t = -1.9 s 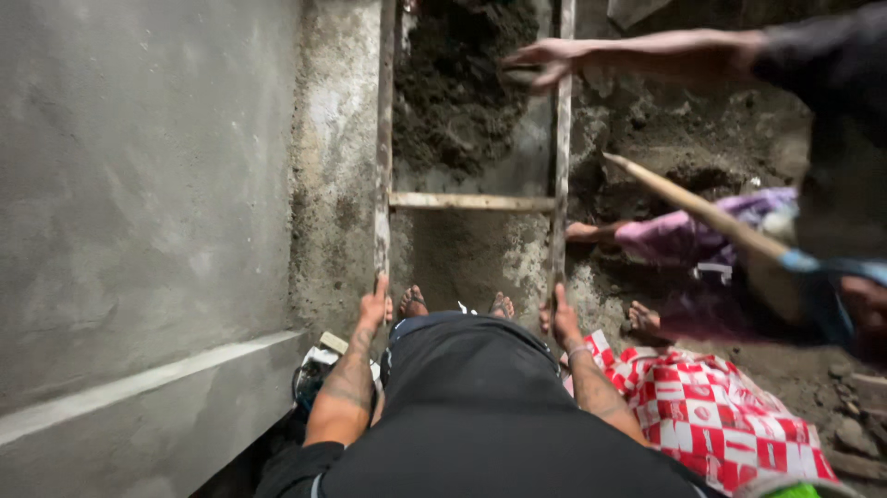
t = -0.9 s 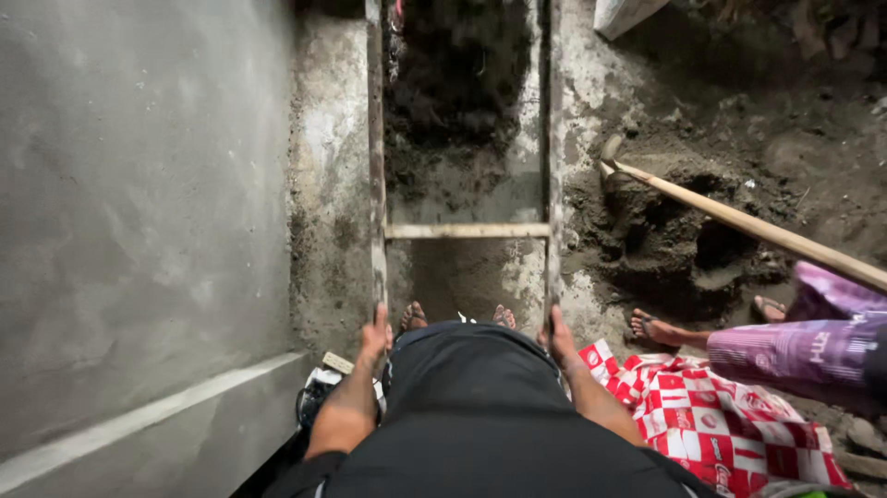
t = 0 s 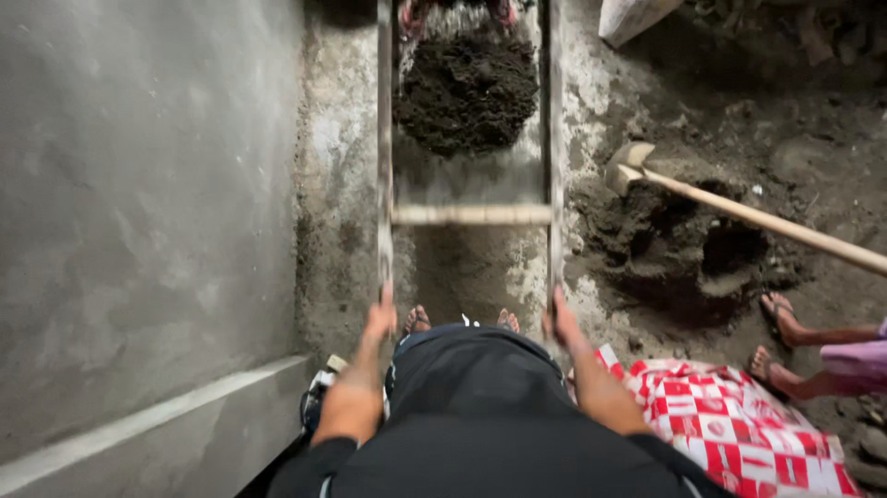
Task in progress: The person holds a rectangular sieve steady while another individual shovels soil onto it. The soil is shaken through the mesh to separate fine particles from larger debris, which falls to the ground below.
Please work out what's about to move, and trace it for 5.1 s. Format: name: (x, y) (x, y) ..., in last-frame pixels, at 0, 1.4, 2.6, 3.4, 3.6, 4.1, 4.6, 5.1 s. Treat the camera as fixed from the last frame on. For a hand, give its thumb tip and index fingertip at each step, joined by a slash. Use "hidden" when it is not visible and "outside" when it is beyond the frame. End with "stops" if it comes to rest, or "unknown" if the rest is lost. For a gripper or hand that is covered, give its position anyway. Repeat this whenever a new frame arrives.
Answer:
wooden-framed rectangular mesh sieve: (470, 83) (472, 86) (472, 74) (472, 70) (470, 66) (470, 106) (477, 23) (469, 71)
left hand: (391, 281)/(396, 320) (390, 286)/(397, 316) (392, 251)/(399, 287) (389, 266)/(396, 302) (382, 183)/(386, 222) (391, 308)/(399, 334) (385, 213)/(397, 244) (393, 271)/(398, 307)
right hand: (557, 283)/(542, 316) (567, 289)/(544, 318) (562, 250)/(547, 282) (564, 268)/(547, 295) (580, 185)/(565, 211) (562, 314)/(540, 338) (576, 211)/(561, 248) (562, 274)/(545, 306)

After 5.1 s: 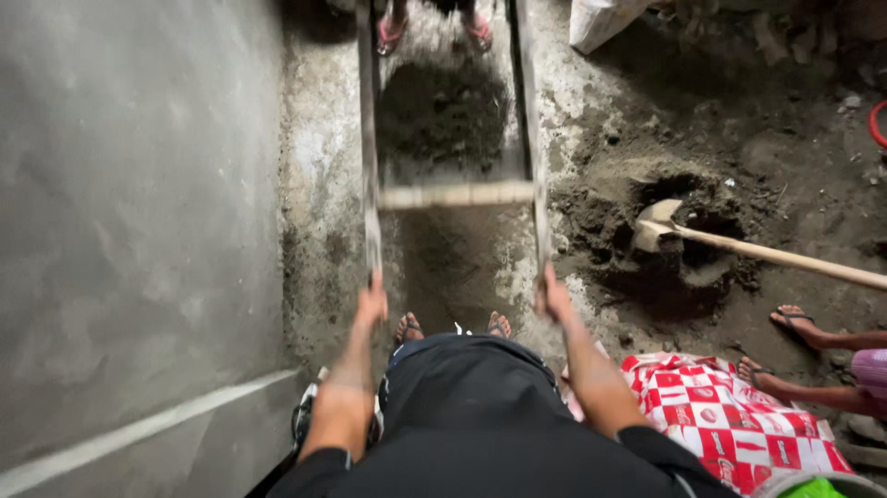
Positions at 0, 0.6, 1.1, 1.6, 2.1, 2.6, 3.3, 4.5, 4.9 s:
wooden-framed rectangular mesh sieve: (446, 66) (448, 108) (447, 27) (449, 106) (451, 39) (451, 71) (449, 126) (453, 75) (451, 127)
left hand: (382, 265)/(388, 300) (376, 313)/(391, 350) (359, 161)/(371, 197) (381, 308)/(390, 340) (374, 224)/(383, 262) (382, 258)/(391, 286) (375, 320)/(388, 353) (372, 184)/(382, 220) (380, 324)/(392, 361)
right hand: (547, 261)/(533, 293) (549, 308)/(532, 339) (560, 150)/(545, 185) (545, 304)/(532, 330) (558, 211)/(547, 239) (551, 246)/(541, 280) (544, 317)/(527, 337) (562, 174)/(550, 200) (553, 319)/(533, 340)

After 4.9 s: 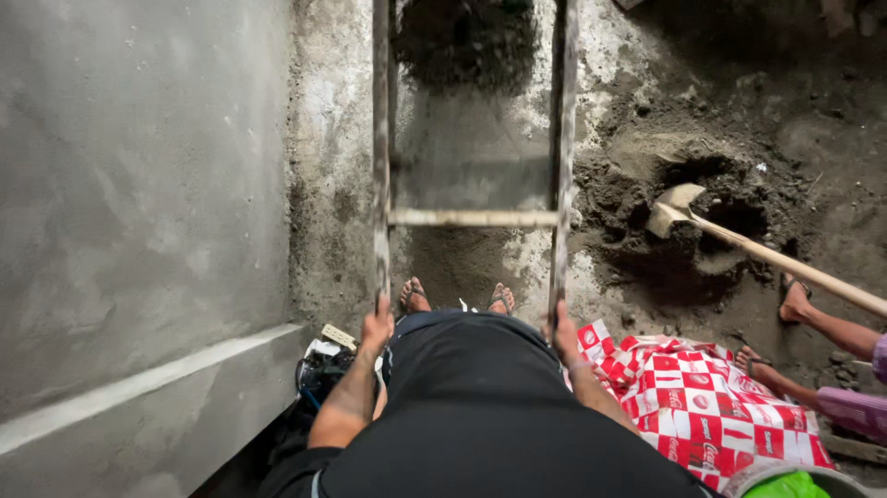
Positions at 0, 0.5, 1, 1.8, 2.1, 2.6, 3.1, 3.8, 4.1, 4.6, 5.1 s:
wooden-framed rectangular mesh sieve: (475, 86) (482, 24) (476, 94) (477, 100) (478, 32) (477, 78) (482, 12) (477, 25) (486, 30) (475, 85) (478, 39)
left hand: (386, 288)/(396, 324) (385, 139)/(393, 182) (389, 292)/(398, 317) (390, 298)/(397, 332) (389, 191)/(395, 225) (389, 279)/(399, 315) (384, 138)/(390, 176) (391, 230)/(395, 268) (382, 141)/(393, 178) (391, 277)/(397, 315) (386, 194)/(393, 229)
right hand: (561, 296)/(538, 315) (593, 145)/(574, 170) (560, 301)/(537, 319) (558, 306)/(535, 323) (575, 191)/(559, 223) (560, 289)/(538, 313) (587, 142)/(571, 170) (558, 239)/(545, 255) (593, 146)/(577, 170) (561, 285)/(539, 314) (576, 194)/(562, 220)

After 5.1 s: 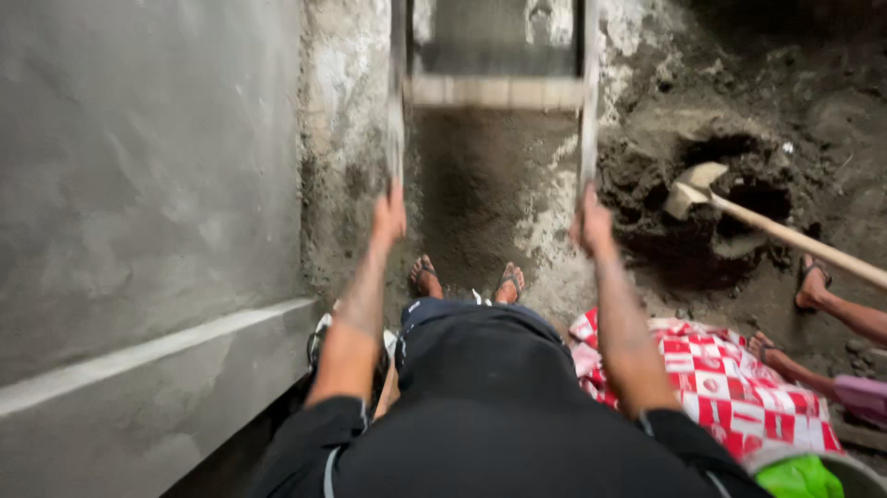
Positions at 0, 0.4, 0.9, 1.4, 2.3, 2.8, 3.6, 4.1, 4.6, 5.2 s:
wooden-framed rectangular mesh sieve: (493, 21) (488, 71) (496, 35) (492, 26) (487, 34) (491, 38) (498, 23) (495, 14) (486, 21) (454, 32)
left hand: (396, 180)/(402, 215) (397, 269)/(402, 305) (395, 183)/(400, 218) (404, 238)/(403, 233) (400, 231)/(407, 264) (397, 237)/(406, 272) (399, 191)/(407, 223) (400, 214)/(411, 252) (396, 225)/(403, 260) (361, 226)/(366, 255)
right hand: (589, 184)/(573, 210) (560, 281)/(543, 296) (586, 186)/(580, 206) (573, 231)/(559, 254) (569, 238)/(548, 268) (578, 243)/(560, 264) (587, 195)/(569, 225) (579, 223)/(562, 250) (576, 235)/(553, 257) (536, 241)/(520, 257)

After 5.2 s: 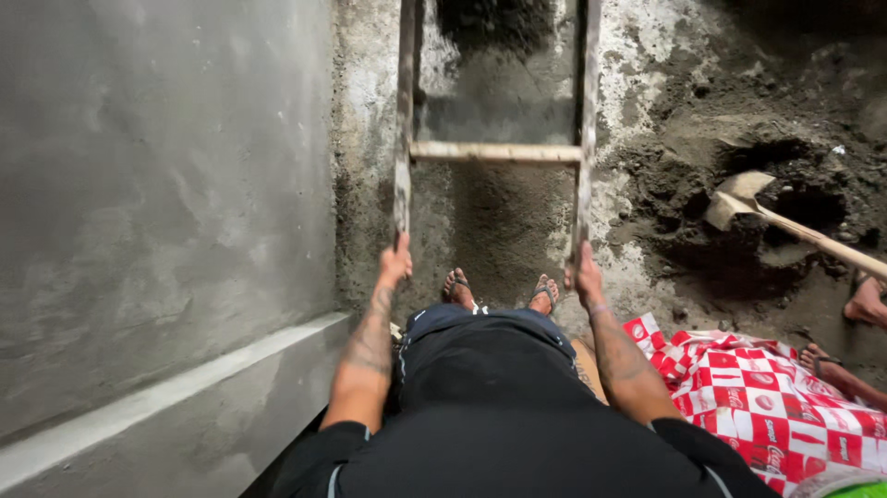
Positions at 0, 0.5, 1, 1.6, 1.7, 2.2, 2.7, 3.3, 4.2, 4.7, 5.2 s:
wooden-framed rectangular mesh sieve: (500, 30) (408, 7) (744, 36) (496, 16) (465, 20) (496, 24) (513, 10) (541, 2) stops
left hand: (407, 229)/(412, 258) (305, 206)/(310, 230) (652, 284)/(655, 287) (391, 245)/(382, 249) (370, 243)/(361, 252) (409, 234)/(411, 256) (409, 215)/(416, 241) (440, 211)/(445, 237) stops
right hand: (584, 240)/(567, 257) (473, 231)/(483, 241) (726, 228)/(736, 229) (526, 259)/(533, 273) (513, 254)/(520, 265) (569, 247)/(559, 263) (585, 228)/(564, 254) (617, 218)/(598, 245) stops

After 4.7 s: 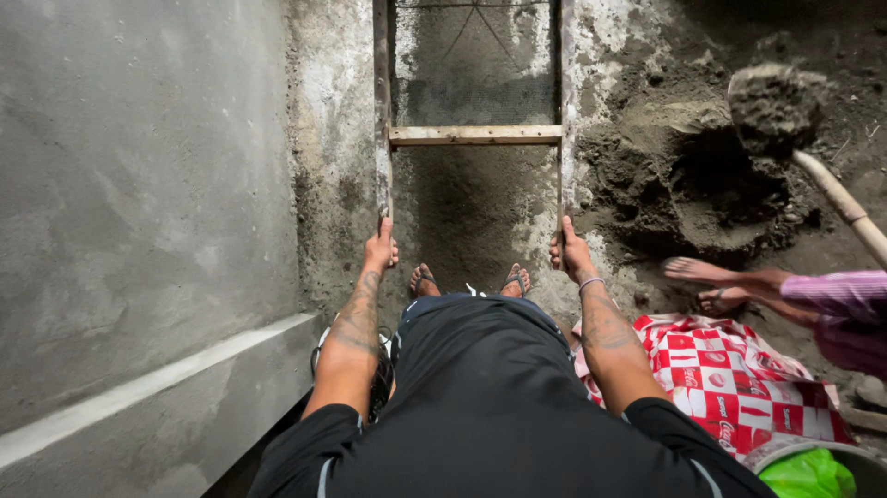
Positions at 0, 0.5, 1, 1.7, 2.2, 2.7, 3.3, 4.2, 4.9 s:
wooden-framed rectangular mesh sieve: (475, 14) (477, 9) (475, 7) (478, 26) outside (477, 24) outside outside (483, 4)
left hand: (391, 214)/(399, 240) (393, 213)/(401, 238) (392, 212)/(399, 236) (393, 234)/(400, 260) (387, 199)/(398, 234) (390, 244)/(400, 277) (386, 131)/(397, 168) (389, 135)/(396, 182) (387, 132)/(394, 177)
right hand: (566, 213)/(551, 241) (567, 212)/(553, 240) (565, 210)/(551, 239) (570, 232)/(557, 260) (567, 200)/(556, 224) (569, 242)/(552, 273) (603, 124)/(581, 156) (595, 124)/(576, 159) (593, 124)/(578, 157)

